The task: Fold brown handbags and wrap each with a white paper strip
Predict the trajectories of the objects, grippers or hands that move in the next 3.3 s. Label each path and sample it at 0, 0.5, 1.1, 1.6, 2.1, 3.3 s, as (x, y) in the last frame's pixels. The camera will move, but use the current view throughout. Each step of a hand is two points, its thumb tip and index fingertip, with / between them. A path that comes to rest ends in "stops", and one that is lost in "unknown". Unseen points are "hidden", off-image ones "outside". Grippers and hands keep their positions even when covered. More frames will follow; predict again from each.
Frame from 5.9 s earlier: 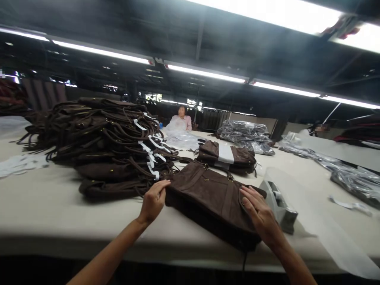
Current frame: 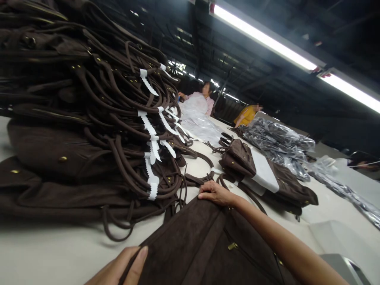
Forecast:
brown suede handbag: (220, 253) (214, 272) outside (226, 280) outside outside
right hand: (198, 197)/(200, 200) (196, 198)/(193, 199) (190, 210)/(200, 208) (188, 196)/(194, 191) (191, 206)/(199, 194) (195, 215)/(204, 195)

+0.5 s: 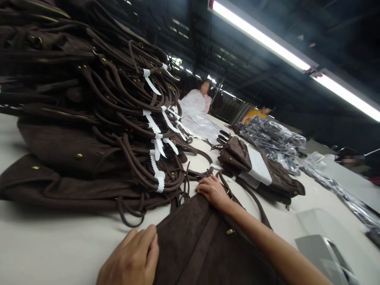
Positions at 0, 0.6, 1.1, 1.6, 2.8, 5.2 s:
brown suede handbag: (217, 249) (213, 262) (226, 257) (230, 272) (225, 280) (229, 250)
left hand: (154, 238)/(157, 237) (151, 234)/(151, 240) (151, 230)/(157, 225) (166, 241)/(187, 229) (198, 228)/(201, 207) (202, 266)/(199, 252)
right hand: (199, 190)/(196, 192) (193, 201)/(202, 199) (191, 189)/(196, 185) (195, 198)/(201, 187) (198, 204)/(206, 188) unknown

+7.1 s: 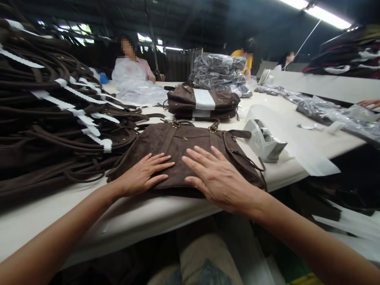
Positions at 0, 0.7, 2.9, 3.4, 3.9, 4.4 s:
brown suede handbag: (183, 160) (186, 163) (199, 158) (201, 164) (218, 157) (215, 146)
left hand: (167, 179)/(174, 165) (142, 167)/(151, 155) (170, 164)/(184, 162) (221, 141)/(230, 147) (237, 136)/(233, 138) (240, 133)/(236, 136)
right hand: (190, 183)/(185, 163) (212, 169)/(203, 152) (278, 202)/(274, 186) (246, 189)/(250, 182) (257, 178)/(250, 174) (242, 172)/(235, 175)

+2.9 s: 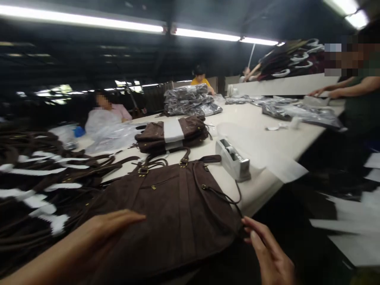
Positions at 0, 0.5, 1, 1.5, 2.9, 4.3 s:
brown suede handbag: (160, 214) (170, 213) (183, 204) (177, 191) (177, 198) (146, 229)
left hand: (126, 234)/(145, 224) (193, 174)/(205, 177) (203, 168)/(202, 169) (202, 167)/(202, 168) (206, 172)/(206, 169) outside/(158, 265)
right hand: (256, 240)/(248, 219) (221, 231)/(225, 219) (223, 220)/(218, 215) (208, 217)/(207, 216) (214, 217)/(205, 196) (240, 151)/(240, 158)

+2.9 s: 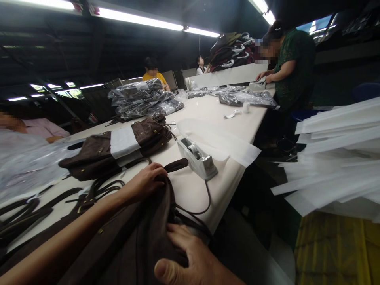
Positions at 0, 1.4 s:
brown suede handbag: (119, 245) outside
left hand: (166, 184)/(167, 179) outside
right hand: (159, 268)/(155, 229) (201, 148)/(203, 153)

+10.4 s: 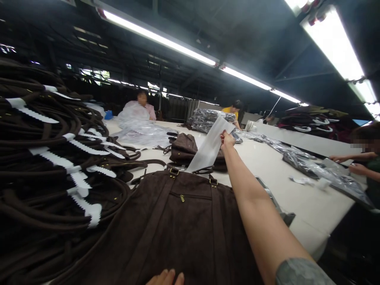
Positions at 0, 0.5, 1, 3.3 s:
brown suede handbag: hidden (191, 241) (196, 242) (202, 246)
white paper strip: (209, 147) (202, 178) (198, 221) outside
right hand: (219, 128)/(221, 132) (212, 179)/(216, 186) (204, 252)/(200, 256) outside

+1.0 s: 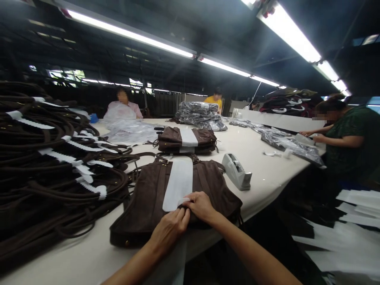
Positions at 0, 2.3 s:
white paper strip: (178, 186) (190, 214)
right hand: (183, 203)/(181, 206) (204, 210)/(203, 229)

